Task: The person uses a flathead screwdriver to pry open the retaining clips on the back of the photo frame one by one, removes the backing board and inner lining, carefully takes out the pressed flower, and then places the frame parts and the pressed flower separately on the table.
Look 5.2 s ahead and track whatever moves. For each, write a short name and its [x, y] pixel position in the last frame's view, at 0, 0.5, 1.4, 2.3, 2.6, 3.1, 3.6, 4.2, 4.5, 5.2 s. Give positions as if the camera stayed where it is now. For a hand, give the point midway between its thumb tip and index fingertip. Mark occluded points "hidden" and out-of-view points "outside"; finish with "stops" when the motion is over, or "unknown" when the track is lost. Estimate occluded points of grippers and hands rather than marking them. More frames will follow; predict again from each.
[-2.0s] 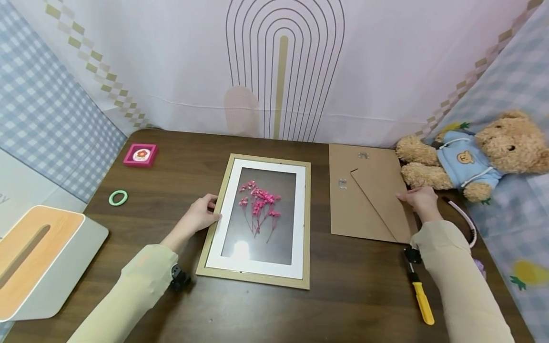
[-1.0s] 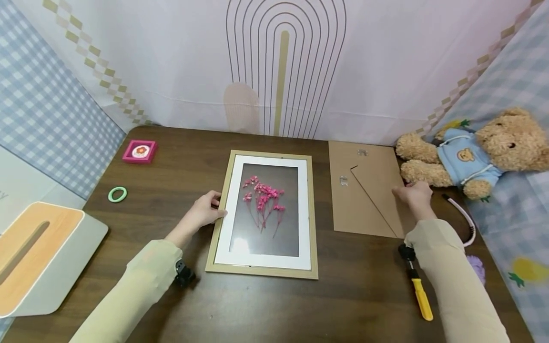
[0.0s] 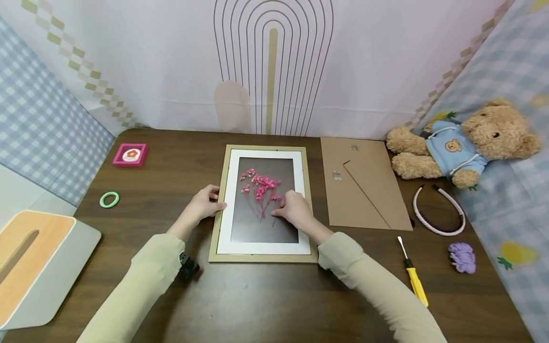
small pink flower sprig: [276, 202] [274, 202] [332, 208] [386, 247] stops
dense pink flower sprig: [270, 185] [270, 185] [270, 185] [270, 185] [270, 185] [270, 185] [271, 185] [273, 176] [286, 180] [364, 248]
right hand: [280, 214] [280, 211] [333, 216] [389, 255] [345, 224] [277, 200] [273, 199] [274, 186] [291, 193] [377, 263]

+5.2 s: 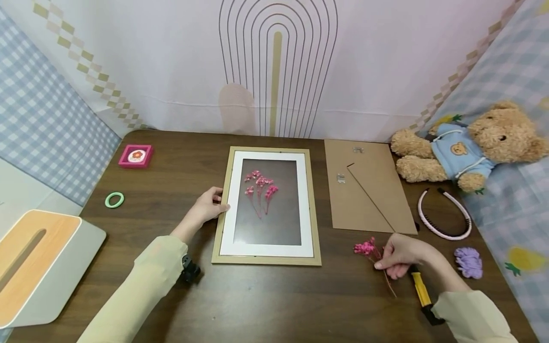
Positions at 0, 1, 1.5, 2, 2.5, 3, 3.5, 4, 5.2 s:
slender pink flower sprig: [271, 193] [263, 192] [317, 200] [351, 255] stops
branching pale pink flower sprig: [255, 183] [255, 183] [255, 183] [255, 183] [255, 183] [247, 186] [285, 187] [333, 227] [343, 250]
right hand: [381, 266] [270, 204] [317, 212] [358, 246] [264, 198] [256, 200] [293, 198] [343, 239] [358, 266]

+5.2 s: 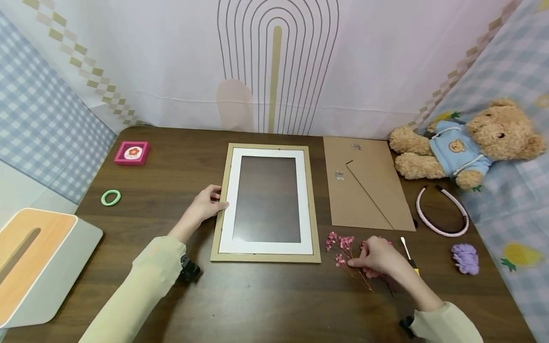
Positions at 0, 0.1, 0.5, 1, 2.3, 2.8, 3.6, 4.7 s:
white mat border: [268, 199] [268, 199] [268, 199] [268, 199] [269, 200] [268, 199] [265, 196] [229, 172]
left hand: [227, 196] [227, 196] [227, 196] [227, 196] [244, 255] [242, 253] [241, 242] [209, 222]
right hand: [357, 264] [351, 250] [314, 186] [309, 182] [312, 201] [312, 201] [311, 197] [310, 202]

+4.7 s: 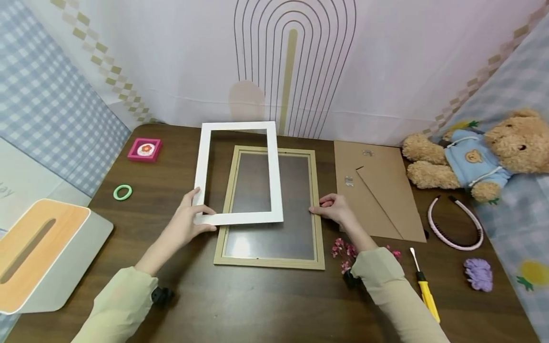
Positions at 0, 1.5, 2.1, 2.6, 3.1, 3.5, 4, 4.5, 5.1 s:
white mat border: [238, 172] [195, 177] stops
left hand: [216, 221] [166, 215] [235, 214] [241, 213] [241, 199] [244, 202] stops
right hand: [318, 206] [327, 211] [327, 210] [326, 211] [327, 209] [327, 209] [326, 203] [262, 232] [258, 242]

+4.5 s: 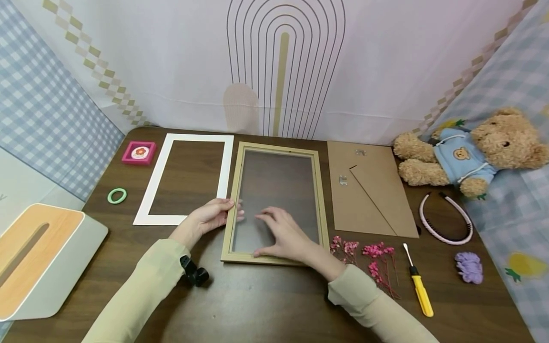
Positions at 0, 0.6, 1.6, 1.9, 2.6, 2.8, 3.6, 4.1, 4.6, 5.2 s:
wooden photo frame: [278, 201] [278, 201] [277, 200] [277, 200] [278, 201] [278, 201] [280, 206] [277, 233] [273, 259] [272, 265]
clear plastic sheet: [278, 200] [277, 199] [277, 199] [278, 199] [279, 196] [279, 194] [289, 187] [304, 178] [312, 174] [301, 160]
left hand: [241, 202] [241, 202] [240, 202] [240, 203] [241, 206] [241, 206] [239, 213] [231, 236] [227, 253] [232, 223]
right hand: [259, 232] [254, 242] [322, 251] [318, 242] [321, 235] [321, 227] [344, 197] [364, 189] [372, 170] [361, 146]

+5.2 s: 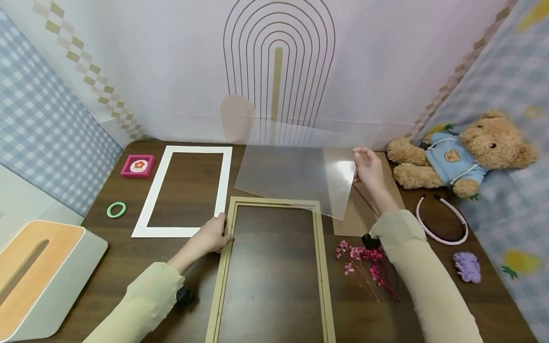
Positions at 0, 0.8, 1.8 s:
clear plastic sheet: [298, 167] [283, 163] [277, 176]
right hand: [355, 151] [333, 140] [324, 169]

